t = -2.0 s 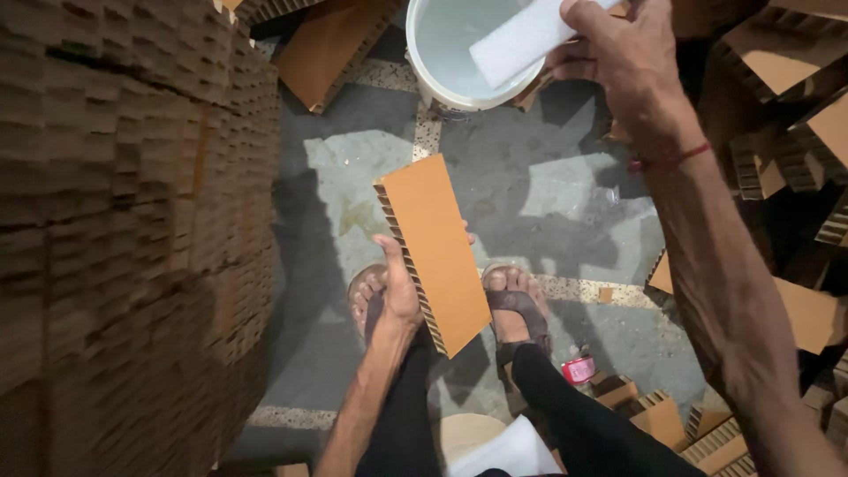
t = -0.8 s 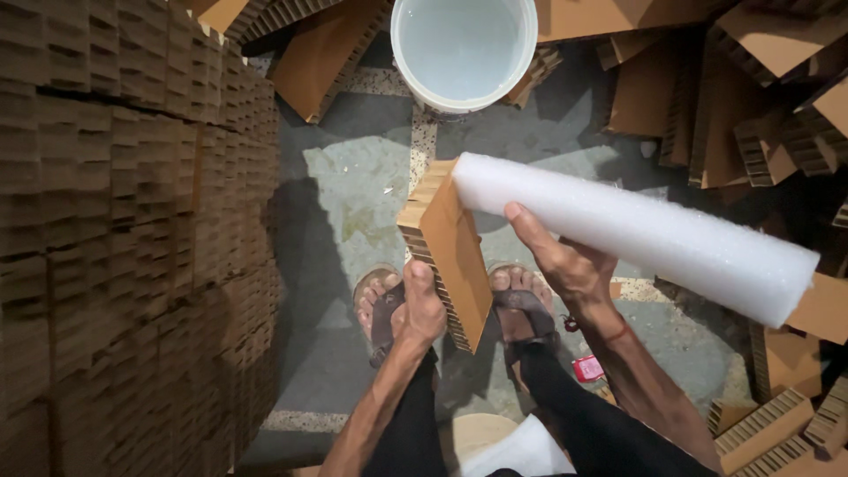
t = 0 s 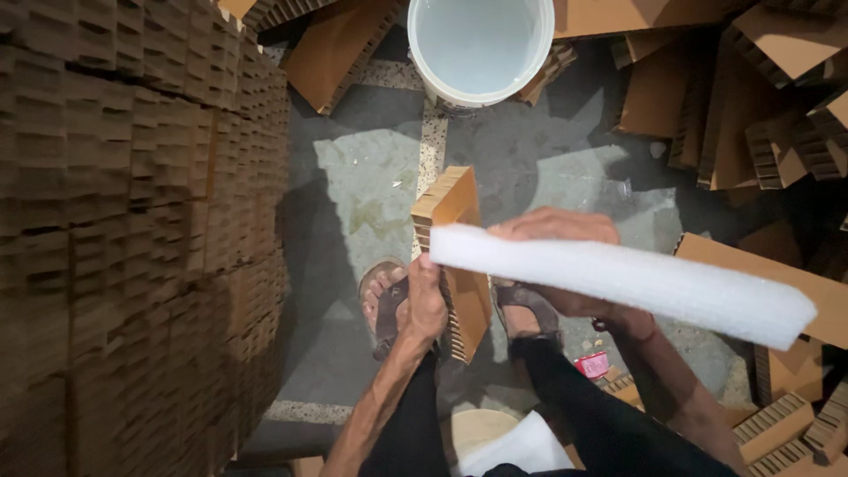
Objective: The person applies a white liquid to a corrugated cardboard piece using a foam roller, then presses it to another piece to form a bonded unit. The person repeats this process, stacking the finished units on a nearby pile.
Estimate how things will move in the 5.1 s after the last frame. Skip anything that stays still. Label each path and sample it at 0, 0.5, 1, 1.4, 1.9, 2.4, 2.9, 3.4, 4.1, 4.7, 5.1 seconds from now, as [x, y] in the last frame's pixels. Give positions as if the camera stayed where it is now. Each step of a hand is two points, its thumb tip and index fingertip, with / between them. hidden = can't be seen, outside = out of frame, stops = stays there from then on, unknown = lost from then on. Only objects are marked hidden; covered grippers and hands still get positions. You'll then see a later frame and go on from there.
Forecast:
white foam strip: [620, 276] [667, 213] [638, 226] [621, 289] [644, 219] [599, 324] [635, 188] [677, 179] [670, 176] [663, 213] [609, 284]
honeycomb cardboard piece: [458, 281] [452, 260] [459, 263] [454, 240] [456, 265] [436, 251] [444, 257] [448, 258] [448, 258] [435, 240] [420, 227]
left hand: [422, 263]/[457, 260] [415, 253]/[471, 251] [427, 251]/[471, 255] [421, 244]/[452, 264] [416, 249]/[460, 248] [389, 235]/[458, 225] [397, 238]/[455, 232] [400, 240]/[456, 233] [400, 244]/[452, 233] [383, 230]/[435, 209] [369, 219]/[417, 195]
right hand: [505, 275]/[507, 244] [561, 224]/[578, 188] [509, 223]/[525, 183] [534, 305]/[510, 275] [524, 210]/[516, 180] [514, 328]/[496, 309] [521, 188]/[515, 158] [539, 186]/[541, 152] [532, 196]/[534, 160] [533, 219]/[528, 190] [525, 303]/[501, 277]

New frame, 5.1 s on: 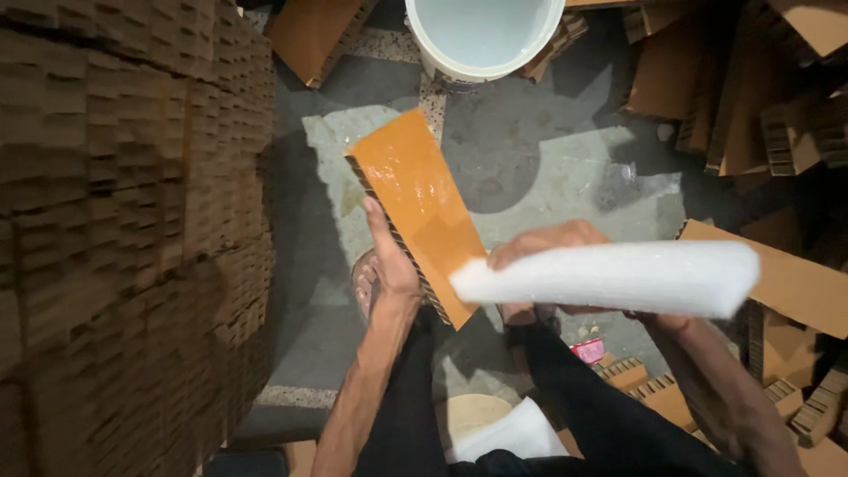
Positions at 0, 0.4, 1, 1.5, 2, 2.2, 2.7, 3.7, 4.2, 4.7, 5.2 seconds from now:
white foam strip: [610, 276] [690, 28] [591, 39] [523, 46] [586, 214] [607, 268] [610, 160] [616, 292] [605, 163] [627, 248] [615, 316]
honeycomb cardboard piece: [417, 215] [427, 232] [427, 227] [421, 224] [411, 195] [414, 216] [430, 218] [412, 217] [418, 217] [406, 209] [409, 214]
left hand: [364, 206]/[414, 181] [352, 216]/[436, 189] [359, 215]/[445, 200] [359, 218]/[436, 209] [362, 224]/[433, 204] [362, 221]/[427, 201] [377, 222]/[444, 212] [360, 219]/[430, 204] [366, 220]/[438, 206] [355, 221]/[424, 200] [358, 219]/[421, 200]
right hand: [524, 294]/[499, 267] [570, 53]/[572, 45] outside [548, 31]/[549, 15] [481, 237]/[471, 209] [507, 289]/[493, 263] [490, 184]/[498, 154] [558, 346]/[507, 303] [490, 203]/[485, 179] [549, 282]/[521, 275] [547, 358]/[504, 317]

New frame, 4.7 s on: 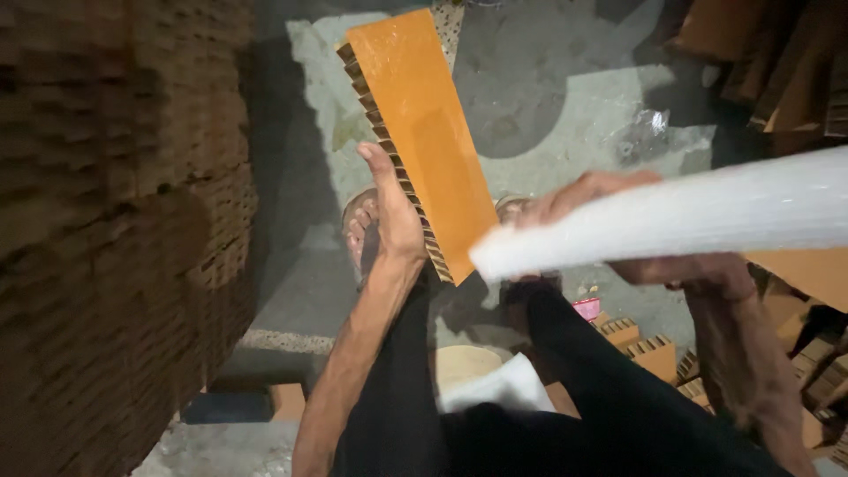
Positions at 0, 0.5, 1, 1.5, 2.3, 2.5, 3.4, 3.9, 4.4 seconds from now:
white foam strip: [682, 219] [645, 293] [657, 262] [653, 224] [677, 289] [676, 308] [689, 170] [696, 181] [683, 256]
honeycomb cardboard piece: [420, 146] [423, 152] [417, 145] [420, 146] [404, 140] [407, 139] [433, 155] [418, 149] [404, 144]
left hand: [361, 154]/[442, 138] [364, 152]/[438, 138] [361, 154]/[433, 134] [361, 158]/[434, 134] [345, 152]/[410, 133] [346, 149]/[409, 139] [375, 147]/[440, 139] [361, 153]/[427, 133] [347, 152]/[403, 127]
right hand: [580, 248]/[547, 236] [559, 329]/[517, 280] [537, 284]/[512, 240] [544, 253]/[517, 195] [572, 272]/[552, 240] [556, 291]/[535, 242] [576, 194]/[554, 167] [597, 201]/[576, 173] [582, 287]/[550, 245]

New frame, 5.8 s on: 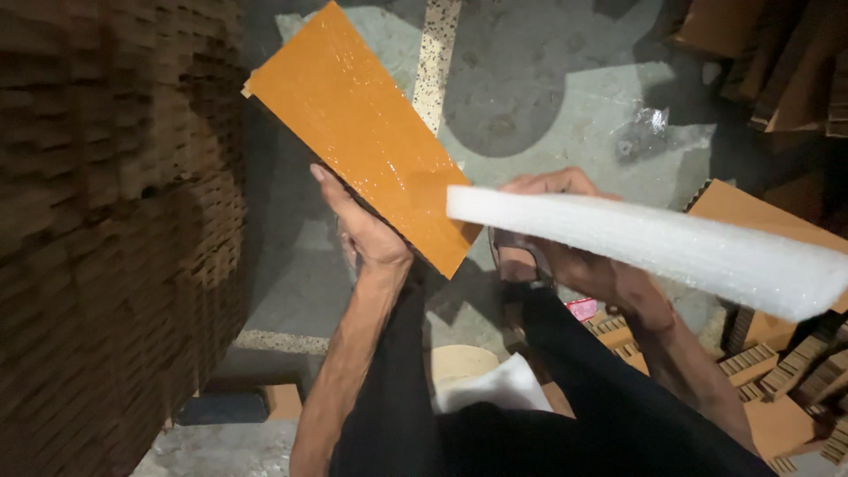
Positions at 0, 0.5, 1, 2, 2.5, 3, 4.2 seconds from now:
white foam strip: [649, 241] [711, 184] [640, 124] [581, 27] stops
honeycomb cardboard piece: [364, 139] [380, 155] [376, 159] [383, 143] [393, 142] [431, 159] [434, 175]
honeycomb cardboard piece: [768, 221] [768, 221] [768, 221] [768, 221] outside [678, 173] [640, 173]
left hand: [314, 170]/[371, 133] [324, 176]/[371, 135] [316, 173]/[367, 138] [386, 184]/[338, 150] [386, 183]/[351, 142] [401, 192]/[439, 177] [407, 190]/[430, 174]
right hand: [513, 238]/[514, 205] [631, 190]/[664, 157] [661, 156]/[684, 88] [732, 220]/[769, 162] [743, 263]/[810, 191] [647, 204]/[591, 205] [628, 194]/[559, 183]

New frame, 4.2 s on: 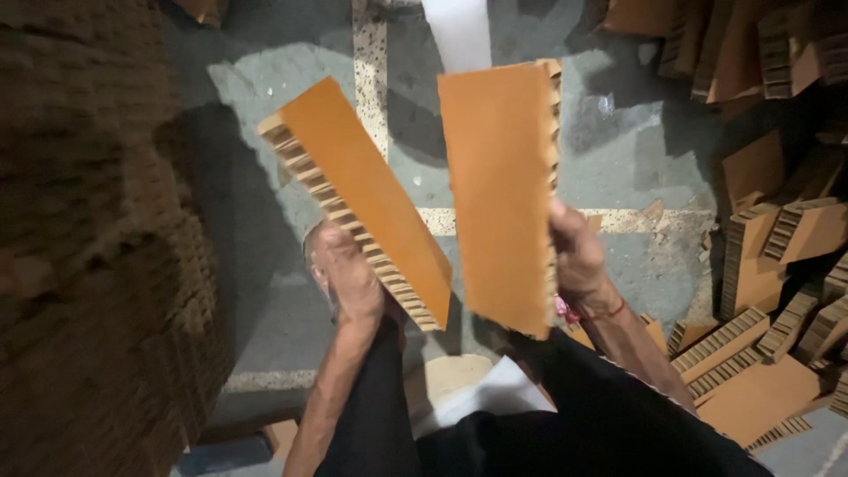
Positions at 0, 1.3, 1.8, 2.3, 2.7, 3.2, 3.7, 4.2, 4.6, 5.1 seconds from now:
honeycomb cardboard piece: [360, 205] [398, 222] [392, 203] [390, 198] [389, 198] [359, 218] [380, 227] [365, 274] [342, 224] [387, 201]
honeycomb cardboard piece: [501, 199] [412, 226] [409, 206] [409, 198] [407, 199] [392, 208] [410, 243] [372, 249] [362, 187] [407, 191]
left hand: [329, 228]/[362, 201] [390, 231]/[374, 167] [389, 222]/[369, 165] [395, 218]/[370, 166] [394, 218]/[372, 168] [325, 216]/[360, 185] [344, 206]/[410, 199] [364, 234]/[386, 224] [361, 239]/[372, 216] [394, 223]/[397, 187]
right hand: [549, 193]/[490, 189] [433, 220]/[428, 151] [432, 214]/[430, 149] [434, 214]/[428, 147] [431, 216]/[428, 154] [457, 206]/[440, 161] [453, 263]/[404, 218] [445, 252]/[409, 202] [418, 258]/[420, 187] [436, 237]/[434, 166]

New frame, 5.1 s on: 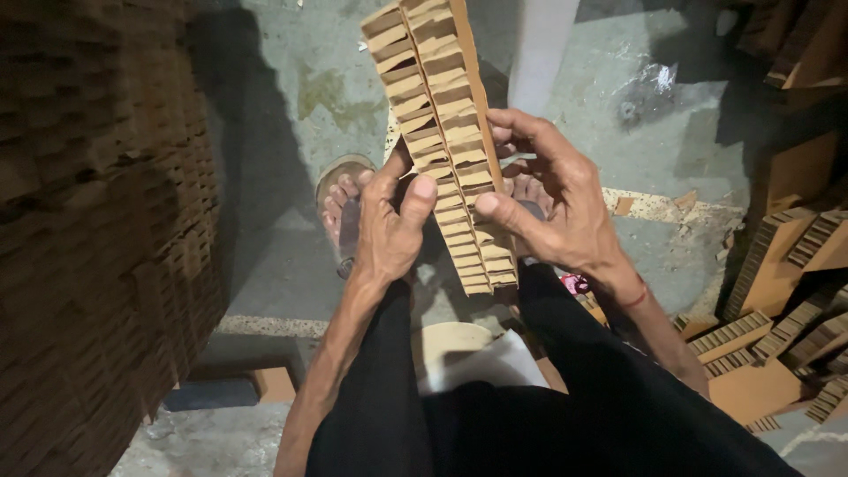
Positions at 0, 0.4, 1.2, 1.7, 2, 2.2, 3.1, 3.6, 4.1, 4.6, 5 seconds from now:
honeycomb cardboard piece: [428, 148] [431, 148] [437, 150] [454, 151] stops
honeycomb cardboard piece: [468, 140] [469, 140] [474, 144] [486, 146] stops
left hand: [433, 176]/[437, 134] [436, 179]/[440, 137] [432, 165]/[416, 119] [470, 193]/[414, 112] [467, 193]/[416, 116] [468, 190]/[415, 117] [467, 193]/[413, 120] [463, 195]/[414, 123] [469, 197]/[416, 119] stops
right hand: [479, 200]/[491, 115] [482, 201]/[494, 118] [483, 217]/[489, 123] [490, 198]/[490, 124] [492, 197]/[489, 129] [492, 198]/[488, 131] [484, 231]/[487, 134] stops

